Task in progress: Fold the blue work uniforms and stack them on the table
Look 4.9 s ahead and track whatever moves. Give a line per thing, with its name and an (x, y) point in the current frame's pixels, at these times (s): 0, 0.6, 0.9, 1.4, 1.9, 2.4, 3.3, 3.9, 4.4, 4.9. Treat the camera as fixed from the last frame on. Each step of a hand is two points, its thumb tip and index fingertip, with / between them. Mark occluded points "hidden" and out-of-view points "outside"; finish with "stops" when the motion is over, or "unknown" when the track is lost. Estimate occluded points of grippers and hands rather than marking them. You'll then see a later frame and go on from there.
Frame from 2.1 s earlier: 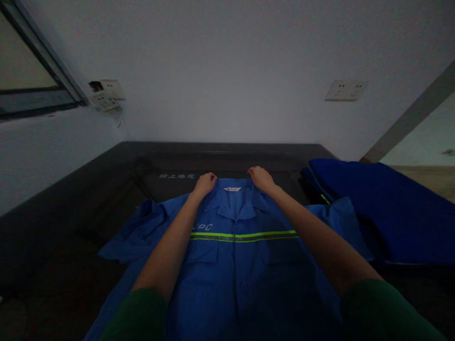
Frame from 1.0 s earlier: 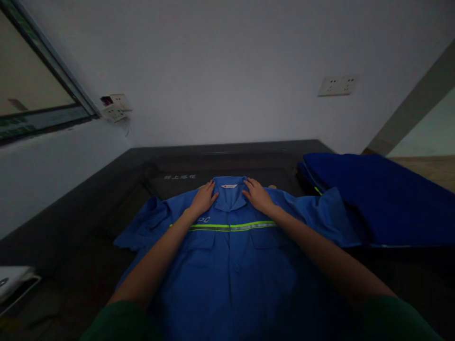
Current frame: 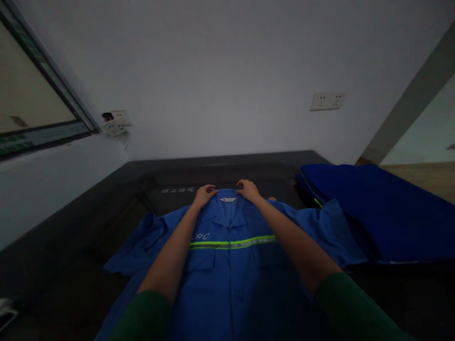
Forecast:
left hand: (216, 191)/(216, 188) (217, 189)/(217, 193) (217, 189)/(215, 193) (209, 203)/(209, 195) (213, 209)/(212, 198) (164, 211)/(158, 203) (111, 225)/(110, 234) (105, 239)/(99, 240) (119, 228)/(119, 224) (107, 244)/(114, 230)
right hand: (238, 191)/(237, 186) (236, 190)/(237, 191) (237, 190)/(239, 189) (253, 200)/(250, 191) (245, 209)/(244, 198) (239, 200)/(238, 195) (212, 195)/(207, 191) (209, 200)/(206, 194) (211, 201)/(203, 194) (210, 202)/(203, 197)

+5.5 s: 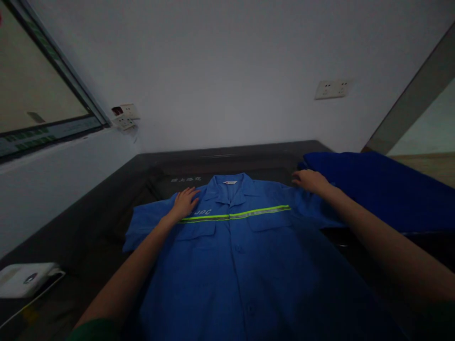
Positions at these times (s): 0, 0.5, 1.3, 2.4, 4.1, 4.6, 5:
blue work shirt with reflective stripe: (233, 253) (232, 251) (232, 252) (239, 252) (253, 268) (253, 259) (253, 261)
left hand: (197, 199)/(199, 191) (205, 194)/(203, 185) (209, 192)/(207, 185) outside outside outside outside
right hand: (292, 183)/(291, 178) (322, 180)/(319, 176) (258, 188)/(257, 182) (153, 233)/(152, 222) (237, 204)/(237, 186) (238, 203)/(233, 200) (238, 201)/(237, 192)

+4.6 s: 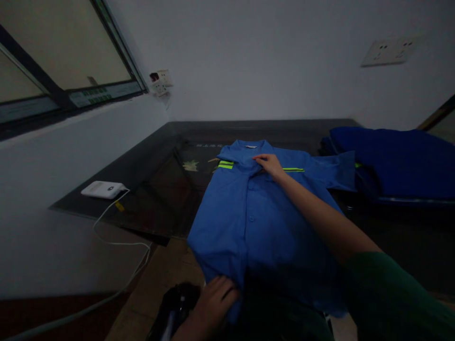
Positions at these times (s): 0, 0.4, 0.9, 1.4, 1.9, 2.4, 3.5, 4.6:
left hand: (226, 301)/(236, 297) (223, 258)/(237, 259) (218, 154)/(227, 150) (224, 141)/(225, 145) (235, 152)/(236, 149) (226, 151)/(226, 143) (228, 216)/(229, 195) (232, 157)/(231, 151)
right hand: (256, 162)/(251, 160) (256, 163)/(256, 156) (254, 163)/(247, 160) (260, 156)/(255, 147) (264, 177)/(262, 162) (268, 166)/(265, 157) (218, 149)/(221, 147) (249, 181)/(246, 177)

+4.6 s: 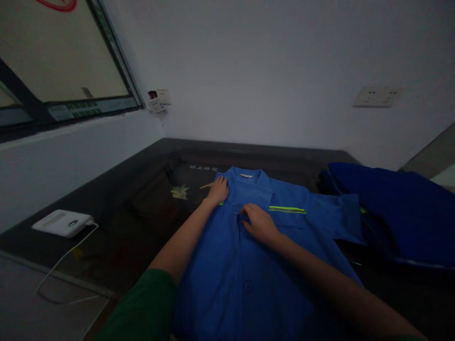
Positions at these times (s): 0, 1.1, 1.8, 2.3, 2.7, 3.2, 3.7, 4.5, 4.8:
blue work shirt with reflective stripe: (259, 256) (260, 252) (259, 260) (259, 260) (254, 270) (254, 255) stops
left hand: (228, 187)/(226, 179) (202, 241)/(210, 236) outside/(191, 340) outside (185, 306)/(194, 302) (229, 193)/(235, 190) (232, 209)/(238, 209) (235, 214)/(236, 214) (236, 213)/(237, 216)
right hand: (246, 221)/(243, 216) (243, 223)/(239, 220) (227, 293)/(213, 287) (228, 293)/(213, 288) (231, 272)/(218, 267) (238, 219)/(235, 213) (239, 217)/(240, 217) (243, 223)/(239, 224) (247, 227)/(245, 224)

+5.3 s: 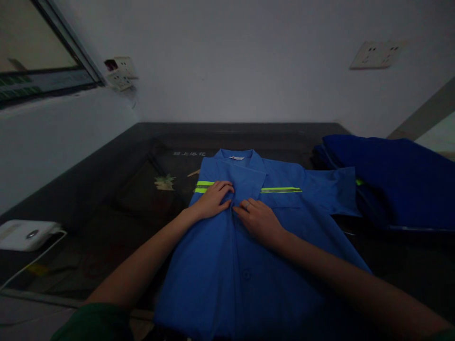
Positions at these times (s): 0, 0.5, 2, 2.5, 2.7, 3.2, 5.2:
left hand: (230, 201)/(234, 195) (226, 179)/(225, 169) (225, 178)/(223, 167) (216, 167)/(214, 159) (206, 160)/(200, 158) (204, 160)/(203, 162) (342, 194)/(339, 178)
right hand: (240, 215)/(233, 209) (235, 229)/(226, 218) (250, 247)/(239, 226) (359, 264)/(341, 249) (308, 182)/(300, 178) (283, 164)/(283, 161) outside

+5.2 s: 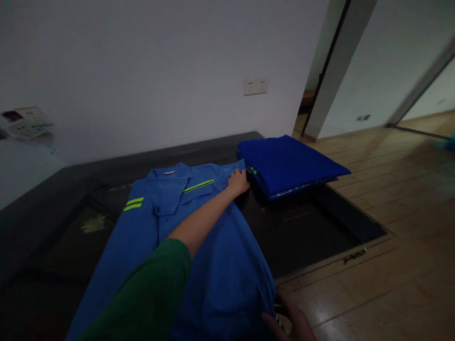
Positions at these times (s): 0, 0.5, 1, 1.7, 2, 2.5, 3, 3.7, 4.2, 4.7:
blue work shirt with reflective stripe: (183, 256) (185, 255) (180, 256) (151, 273) (158, 257) (157, 251) (162, 247) (170, 243) (163, 243) (164, 245)
left hand: (250, 183)/(247, 172) (225, 172)/(232, 164) (209, 163)/(206, 160) (153, 172)/(146, 163) (150, 189)/(148, 181) (142, 195)/(142, 189) (145, 217)/(157, 201) (143, 210)/(153, 202) (142, 211)/(152, 199) (143, 209)/(148, 205)

